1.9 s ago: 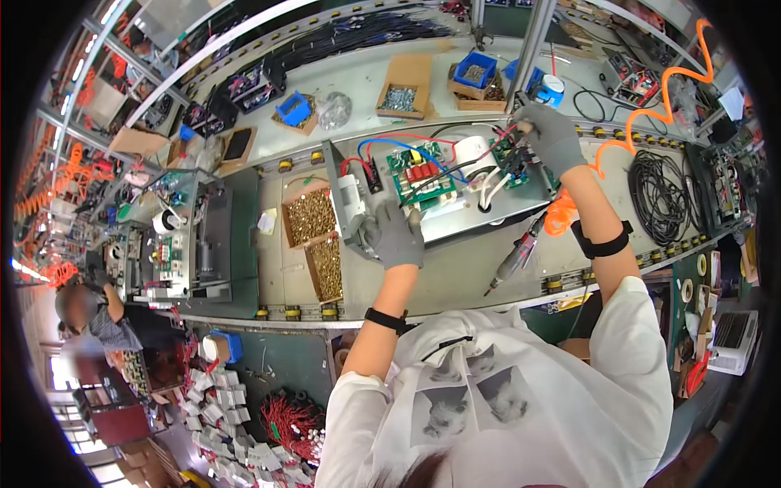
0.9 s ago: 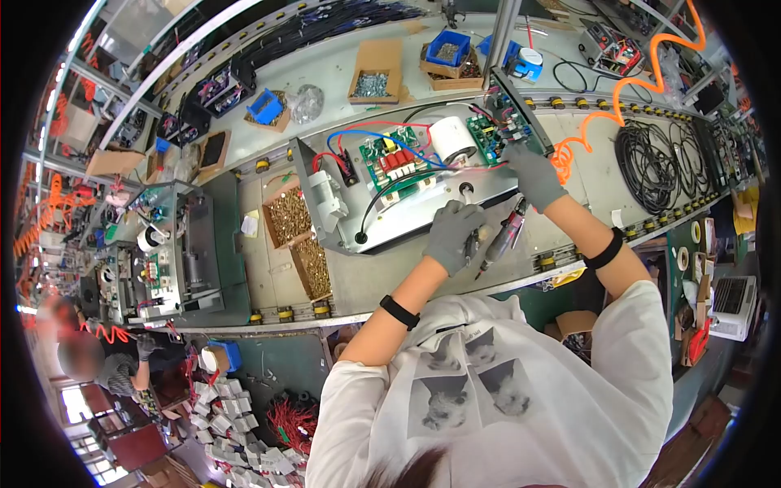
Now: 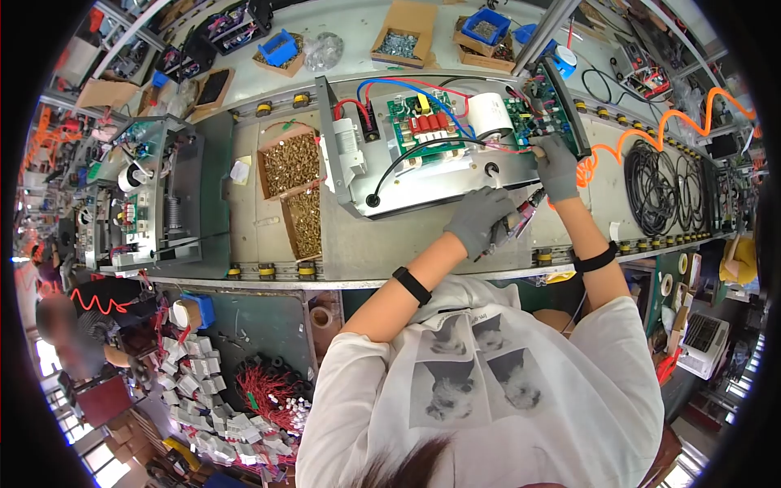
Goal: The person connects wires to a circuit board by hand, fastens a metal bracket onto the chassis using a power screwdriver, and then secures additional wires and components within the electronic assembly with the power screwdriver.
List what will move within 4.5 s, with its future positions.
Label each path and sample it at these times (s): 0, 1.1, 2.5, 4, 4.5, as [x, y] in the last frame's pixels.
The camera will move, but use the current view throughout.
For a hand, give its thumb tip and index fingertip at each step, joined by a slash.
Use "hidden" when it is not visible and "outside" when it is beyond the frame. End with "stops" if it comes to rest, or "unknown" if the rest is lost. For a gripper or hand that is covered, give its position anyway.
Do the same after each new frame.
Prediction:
metal chassis with circuit boards: [445, 145] [447, 145] [516, 139] stops
long black cable: [433, 143] [435, 156] [511, 166] stops
white-sleeved lead with black tip: [498, 181] [509, 167] [490, 159] hidden hidden
white-sleeved lead with black tip: [503, 223] [522, 174] [505, 151] [532, 172] [547, 164]
left hand: [495, 222]/[508, 213] [390, 205]/[383, 195] [481, 161]/[483, 153] [323, 241]/[312, 237] [357, 246]/[356, 246]
right hand: [538, 149]/[534, 140] [517, 167]/[507, 137] [483, 164]/[477, 156] [524, 193]/[531, 173] [519, 197]/[535, 173]

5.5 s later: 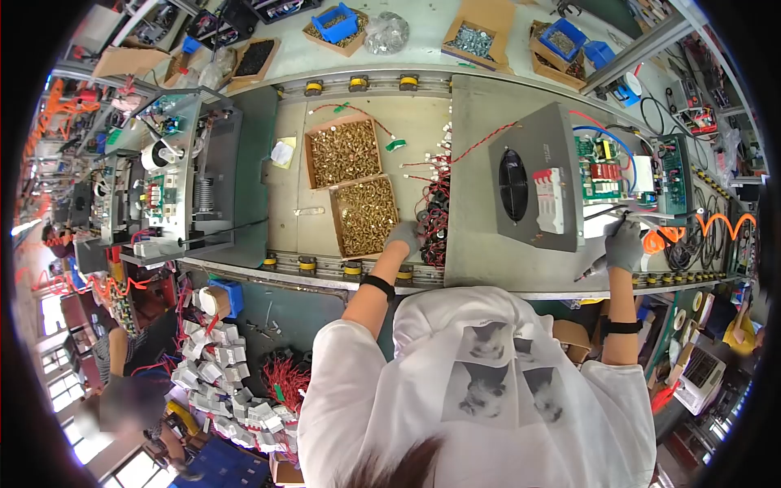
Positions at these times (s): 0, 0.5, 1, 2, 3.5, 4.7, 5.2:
red power screwdriver: [599, 264] [599, 264] [599, 264] [599, 264] [666, 287] [693, 298] [697, 278]
white-sleeved lead with black tip: [643, 216] [639, 221] [649, 232] [657, 198] [663, 230] stops
black ring grommet: hidden hidden hidden [643, 229] [620, 217] stops
small brass screw: hidden hidden hidden hidden hidden [616, 290] [622, 272]
left hand: [422, 240]/[416, 231] [419, 228]/[419, 216] [503, 288]/[492, 252] [651, 204]/[663, 184] [382, 236]/[364, 228] [610, 291]/[606, 286] [623, 269]/[616, 270]
right hand: [617, 229]/[626, 224] [607, 226]/[621, 214] [601, 287]/[600, 266] [648, 247]/[654, 235] [658, 272]/[663, 277] [718, 311]/[723, 284] [713, 289]/[715, 268]

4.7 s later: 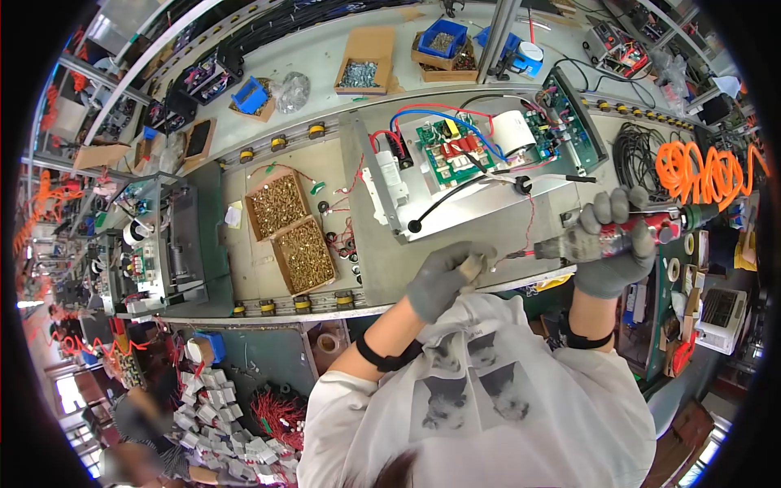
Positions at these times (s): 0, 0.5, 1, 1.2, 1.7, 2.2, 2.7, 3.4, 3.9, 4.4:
red power screwdriver: [616, 235] [624, 208] [626, 203] [627, 209] [633, 203] [636, 201] [608, 168] [520, 135] [481, 119] [473, 127]
long black cable: [454, 190] [454, 190] [454, 190] [454, 190] [458, 199] [481, 194] stops
white-sleeved lead with black tip: [491, 174] [491, 174] [491, 174] [491, 174] [491, 174] [497, 175] [480, 196] [479, 200] [472, 208] [461, 202]
small brass screw: [498, 259] [509, 238] [525, 236] [522, 234] [541, 213] [539, 213] [500, 182] hidden hidden hidden
left hand: [482, 261]/[490, 258] [501, 234]/[505, 239] [523, 233]/[520, 232] [510, 233]/[522, 236] [432, 228]/[426, 219] [490, 171]/[456, 157] [457, 181]/[470, 196] [458, 180]/[472, 198] [456, 181]/[470, 197] [446, 200]/[445, 196]
right hand: [646, 234]/[639, 197] [627, 210]/[621, 183] [632, 199]/[626, 178] [635, 207]/[631, 186] [641, 202]/[638, 181] [645, 202]/[637, 178] [607, 163]/[601, 138] [488, 139]/[486, 122] [441, 139]/[447, 127] [433, 149]/[439, 132]

